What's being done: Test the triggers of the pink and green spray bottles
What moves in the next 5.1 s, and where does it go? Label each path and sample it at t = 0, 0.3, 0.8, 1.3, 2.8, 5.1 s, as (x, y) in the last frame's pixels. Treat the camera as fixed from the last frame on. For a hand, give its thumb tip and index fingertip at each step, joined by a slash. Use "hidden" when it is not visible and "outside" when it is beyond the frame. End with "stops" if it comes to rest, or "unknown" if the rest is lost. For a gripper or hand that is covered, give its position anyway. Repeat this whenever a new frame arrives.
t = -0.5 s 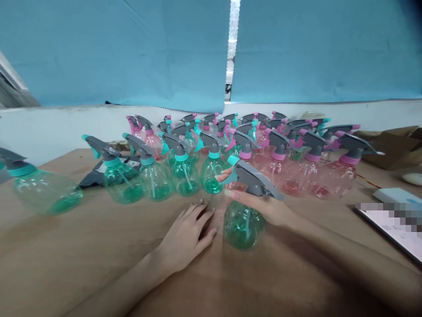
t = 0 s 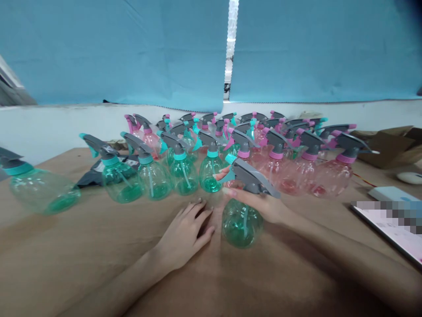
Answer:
right hand: (226, 194)/(221, 177) (226, 193)/(221, 177) (227, 194)/(222, 177) (227, 192)/(223, 180) (228, 196)/(213, 180) (231, 192)/(217, 185)

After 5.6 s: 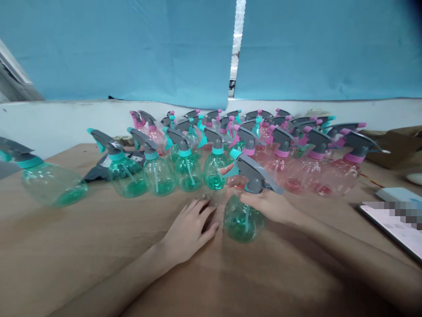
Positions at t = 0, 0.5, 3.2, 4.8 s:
right hand: (239, 192)/(222, 177) (239, 194)/(223, 183) (237, 188)/(227, 181) (238, 188)/(230, 186)

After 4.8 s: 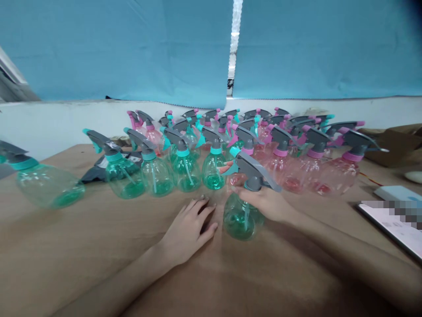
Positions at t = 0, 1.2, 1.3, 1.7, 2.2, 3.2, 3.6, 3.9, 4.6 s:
green spray bottle: (245, 202) (246, 202) (246, 202) (246, 203) (246, 202) (246, 203) (246, 202) (248, 203) (230, 205)
left hand: (215, 224)/(215, 207) (215, 224)/(215, 208) (215, 225)/(216, 208) (215, 224)/(216, 208) (215, 224)/(216, 207) (215, 224)/(216, 207) (215, 224)/(216, 207) (215, 224)/(215, 207) (223, 240)/(217, 205)
right hand: (237, 188)/(228, 186) (233, 187)/(222, 169) (233, 187)/(223, 167) (233, 187)/(222, 169) (233, 188)/(223, 172) (235, 188)/(223, 172) (237, 190)/(229, 178) (239, 191)/(231, 178) (216, 188)/(209, 170)

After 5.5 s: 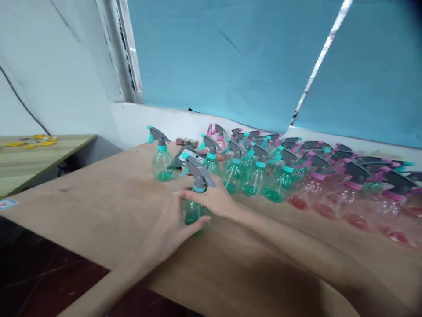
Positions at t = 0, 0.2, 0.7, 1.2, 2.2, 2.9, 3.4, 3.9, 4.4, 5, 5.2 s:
green spray bottle: (196, 197) (182, 190) (182, 171) (186, 164) (187, 158) stops
green spray bottle: (211, 162) (211, 162) (209, 167) (209, 168) (224, 194) (309, 225) (326, 227) (327, 224) (329, 222) stops
left hand: (205, 214)/(192, 186) (186, 202)/(177, 180) (189, 179)/(177, 161) (193, 169)/(181, 153) (228, 217)/(216, 187) (342, 260)/(317, 215) (339, 263)/(314, 217) (297, 238)/(288, 210) (295, 232)/(289, 209) (292, 228)/(287, 210) (292, 228)/(289, 208)
right hand: (179, 195)/(184, 177) (177, 200)/(180, 177) (209, 144)/(209, 138) (208, 142)/(207, 137) (232, 167)/(225, 159) (351, 220)/(340, 195) (345, 209)/(342, 189) unknown

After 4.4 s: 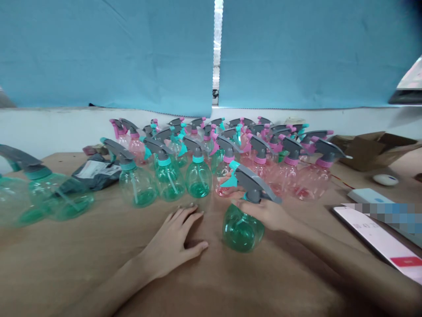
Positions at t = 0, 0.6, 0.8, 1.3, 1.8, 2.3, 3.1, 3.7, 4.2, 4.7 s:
right hand: (237, 202)/(226, 184) (233, 203)/(226, 201) (234, 201)/(230, 204) (235, 201)/(232, 203) (234, 201)/(229, 201) (235, 201)/(228, 198) (232, 202)/(231, 201) (232, 202)/(230, 200) (232, 200)/(223, 188) (232, 200)/(226, 192)

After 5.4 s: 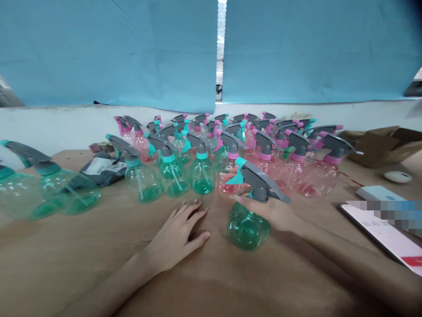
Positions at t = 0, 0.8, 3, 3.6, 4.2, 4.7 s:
right hand: (236, 196)/(236, 197) (242, 200)/(237, 192) (235, 193)/(231, 174) (235, 202)/(233, 203) (235, 202)/(232, 205) (240, 203)/(238, 199)

